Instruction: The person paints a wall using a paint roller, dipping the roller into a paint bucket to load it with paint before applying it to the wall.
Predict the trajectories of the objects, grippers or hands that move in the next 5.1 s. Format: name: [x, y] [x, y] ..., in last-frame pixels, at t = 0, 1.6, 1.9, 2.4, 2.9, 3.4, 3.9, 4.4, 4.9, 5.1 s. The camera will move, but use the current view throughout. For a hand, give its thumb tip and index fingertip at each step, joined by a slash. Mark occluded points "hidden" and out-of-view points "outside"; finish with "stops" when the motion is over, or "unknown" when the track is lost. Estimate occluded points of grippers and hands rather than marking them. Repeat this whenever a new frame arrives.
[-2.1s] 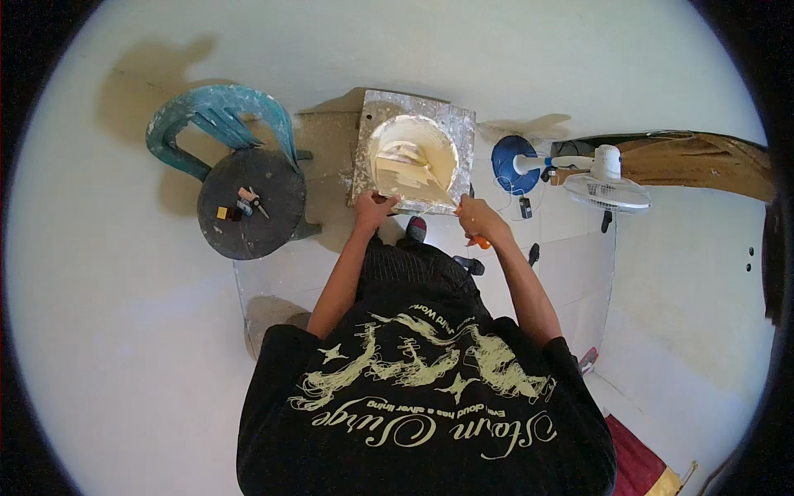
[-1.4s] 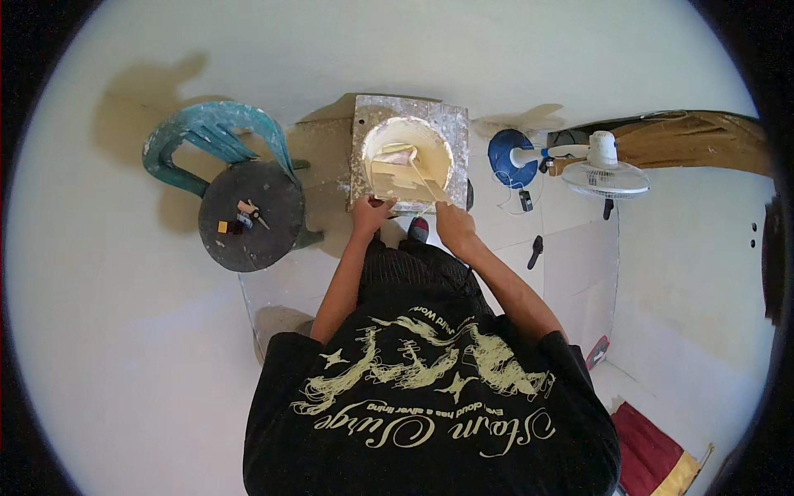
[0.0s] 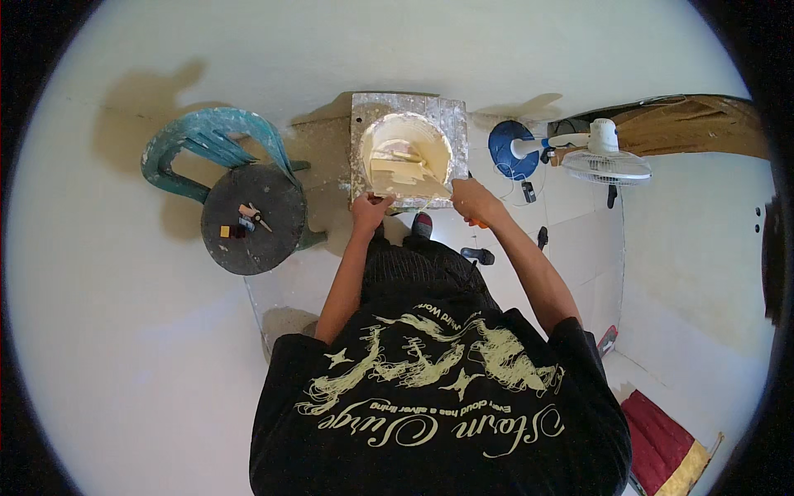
paint roller with orange handle: [445, 193] [461, 206] [496, 235] [550, 340] [501, 417] [479, 442] [479, 467] [482, 472] [473, 460] [478, 455]
left hand: [393, 197]/[383, 198] [393, 200]/[385, 199] [390, 209]/[384, 206] [428, 220]/[423, 226] [495, 268]/[491, 269] [502, 312]/[498, 314] [515, 396]/[512, 395] [502, 376]/[505, 373] [505, 383]/[505, 380] [510, 403]/[510, 401]
right hand: [457, 200]/[460, 201] [495, 242]/[504, 252] [527, 308]/[526, 310] [523, 387]/[518, 384] [479, 412]/[474, 412] [469, 434]/[466, 433] [474, 458]/[473, 457] [480, 468]/[480, 466] [474, 450]/[469, 449] [477, 451]/[475, 449]

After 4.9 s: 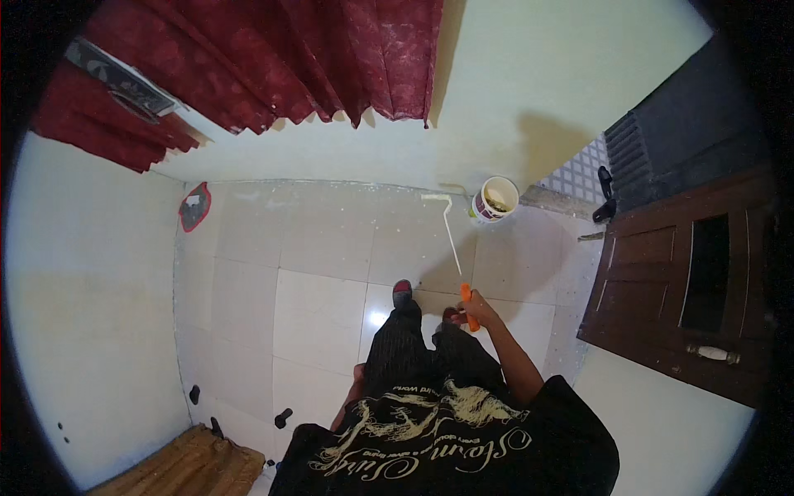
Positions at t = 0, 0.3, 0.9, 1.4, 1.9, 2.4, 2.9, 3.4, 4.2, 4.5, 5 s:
paint roller with orange handle: [457, 258] [442, 259] [431, 235] [423, 234] [422, 236] [419, 233] [413, 235] [416, 234] [430, 228] stops
left hand: [362, 375]/[360, 376] [361, 347]/[361, 351] [401, 353]/[381, 349] [355, 338]/[354, 343] [372, 331]/[374, 335] [367, 337]/[369, 342] [358, 343]/[360, 346] [368, 342]/[369, 346] [379, 338]/[381, 342] [371, 354]/[373, 358] [374, 348]/[375, 352]
right hand: [449, 305]/[454, 303] [443, 287]/[445, 293] [423, 256]/[424, 260] [423, 258]/[424, 260] [419, 260]/[420, 262] [417, 256]/[418, 257] [409, 255]/[409, 260] [413, 257]/[414, 261] [423, 246]/[424, 251] stops

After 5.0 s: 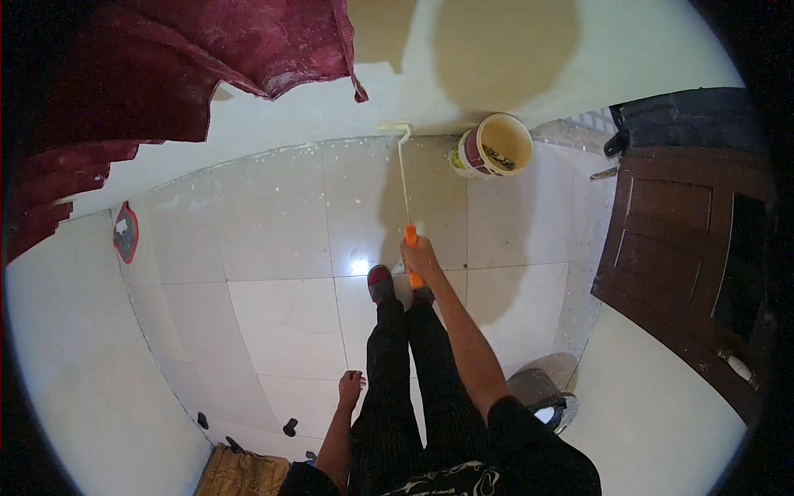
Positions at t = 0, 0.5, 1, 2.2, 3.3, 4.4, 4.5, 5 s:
paint roller with orange handle: [407, 205] [401, 216] [396, 217] [408, 199] [417, 222] [419, 213] [419, 217] [406, 210]
left hand: [358, 373]/[360, 375] [351, 377]/[355, 377] [352, 379]/[356, 379] [336, 373]/[340, 373] [324, 374]/[329, 375] [322, 373]/[326, 373] [322, 370]/[325, 370] [322, 366]/[327, 367]
right hand: [401, 244]/[404, 252] [403, 268]/[405, 268] [393, 267]/[394, 270] [396, 243]/[399, 251] [415, 268]/[418, 274] [417, 269]/[419, 270] [420, 281]/[422, 282] [412, 264]/[413, 268]

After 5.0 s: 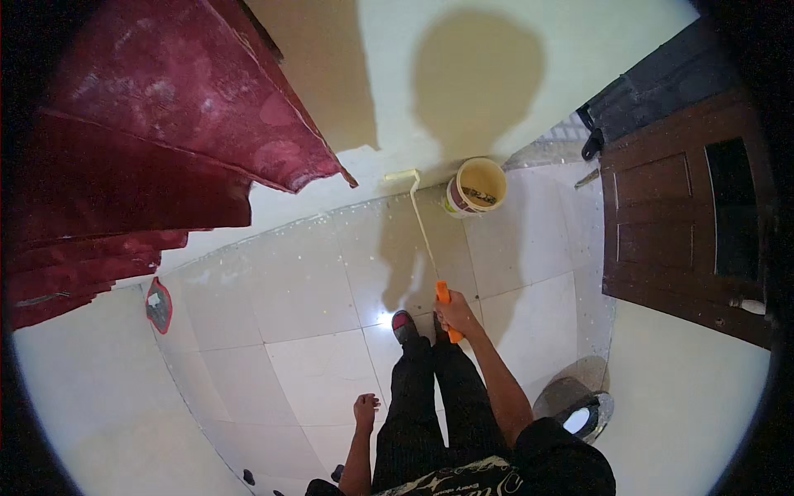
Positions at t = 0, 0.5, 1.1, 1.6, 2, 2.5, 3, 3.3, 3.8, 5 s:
paint roller with orange handle: [431, 254] [437, 248] [449, 246] [486, 286] [502, 344] [530, 383] [566, 434] [568, 473] outside outside
left hand: [375, 392]/[379, 393] [380, 395]/[385, 396] [379, 379]/[384, 380] [365, 372]/[371, 371] [386, 358]/[379, 356] [391, 381]/[388, 380] [489, 393]/[487, 392] [530, 423]/[528, 419] [555, 438]/[554, 433] outside
right hand: [441, 297]/[443, 300] [441, 290]/[444, 296] [446, 279]/[451, 290] [495, 343]/[497, 350] [505, 384]/[508, 389] [527, 415]/[527, 418] [536, 472]/[533, 471] outside outside outside

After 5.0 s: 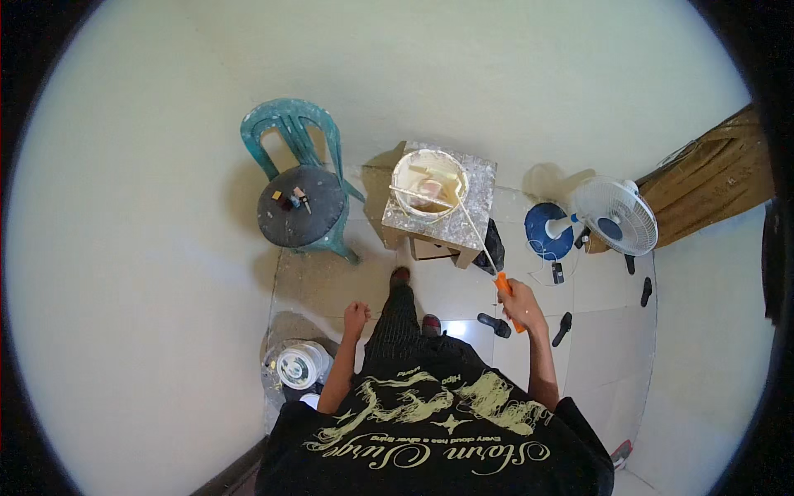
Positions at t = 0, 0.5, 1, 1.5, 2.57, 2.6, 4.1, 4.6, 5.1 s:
paint roller with orange handle: [480, 239] [449, 202] [441, 192] [449, 192] [443, 187] [442, 188] [457, 195] [459, 182] [447, 162]
left hand: [364, 304]/[367, 308] [388, 212]/[386, 215] [396, 201]/[394, 200] stops
right hand: [501, 292]/[504, 296] [474, 226]/[479, 227] [451, 208]/[456, 206] [466, 210]/[470, 209] [458, 200]/[464, 208] [459, 199]/[464, 207] [490, 218]/[493, 208] [484, 193]/[496, 201] [466, 164]/[476, 165]

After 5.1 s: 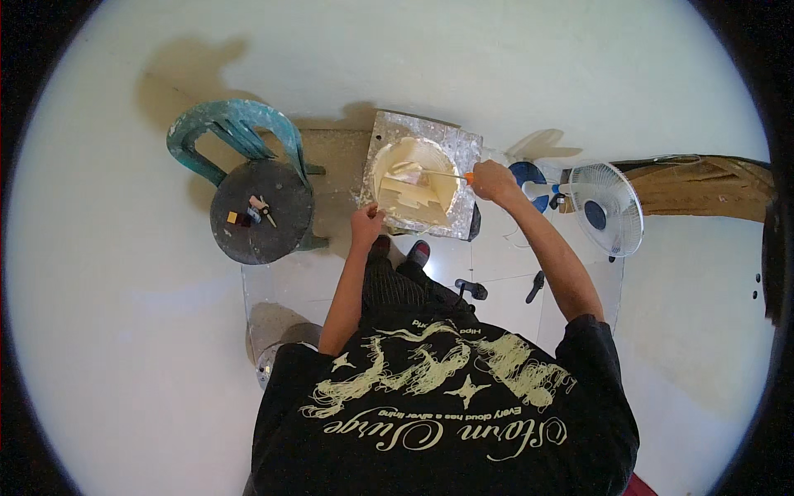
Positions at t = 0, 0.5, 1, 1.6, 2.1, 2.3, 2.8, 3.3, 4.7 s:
paint roller with orange handle: [449, 175] [452, 169] [449, 190] [443, 207] [445, 206] [452, 203] [461, 208] [448, 212] [435, 219]
right hand: [474, 181]/[484, 181] [478, 170]/[488, 169] [475, 207]/[483, 209] [460, 225]/[461, 225] [467, 229]/[468, 227] [482, 226]/[489, 228] [487, 231]/[494, 244] [472, 234]/[474, 250] [446, 222]/[453, 225]

